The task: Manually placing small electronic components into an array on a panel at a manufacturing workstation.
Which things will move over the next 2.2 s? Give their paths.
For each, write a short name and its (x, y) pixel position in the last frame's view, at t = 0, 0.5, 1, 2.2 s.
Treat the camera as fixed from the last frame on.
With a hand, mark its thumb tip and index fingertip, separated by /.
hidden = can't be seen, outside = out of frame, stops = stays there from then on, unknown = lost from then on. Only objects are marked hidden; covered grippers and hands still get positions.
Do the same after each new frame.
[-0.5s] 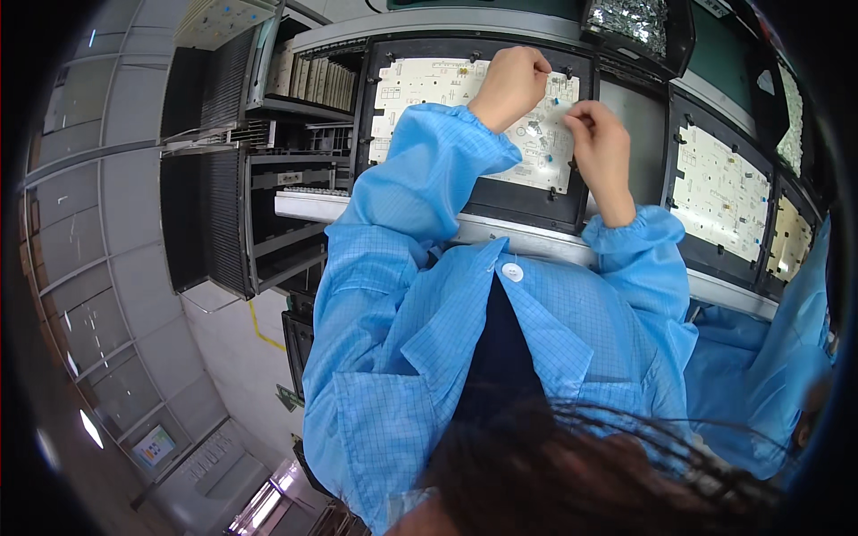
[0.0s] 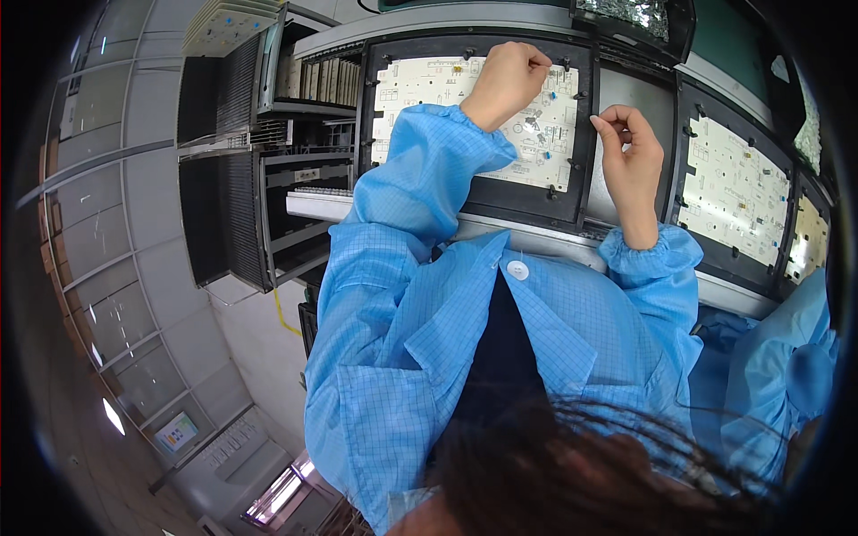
small electronic component: (593, 118) (596, 109) (581, 62) (537, 120)
left hand: (545, 69)/(546, 65) (552, 74)/(549, 65) (536, 117)/(540, 109) (502, 118)/(507, 113)
right hand: (599, 119)/(604, 117) (601, 110)/(604, 107) (587, 72)/(586, 56) (548, 117)/(547, 108)

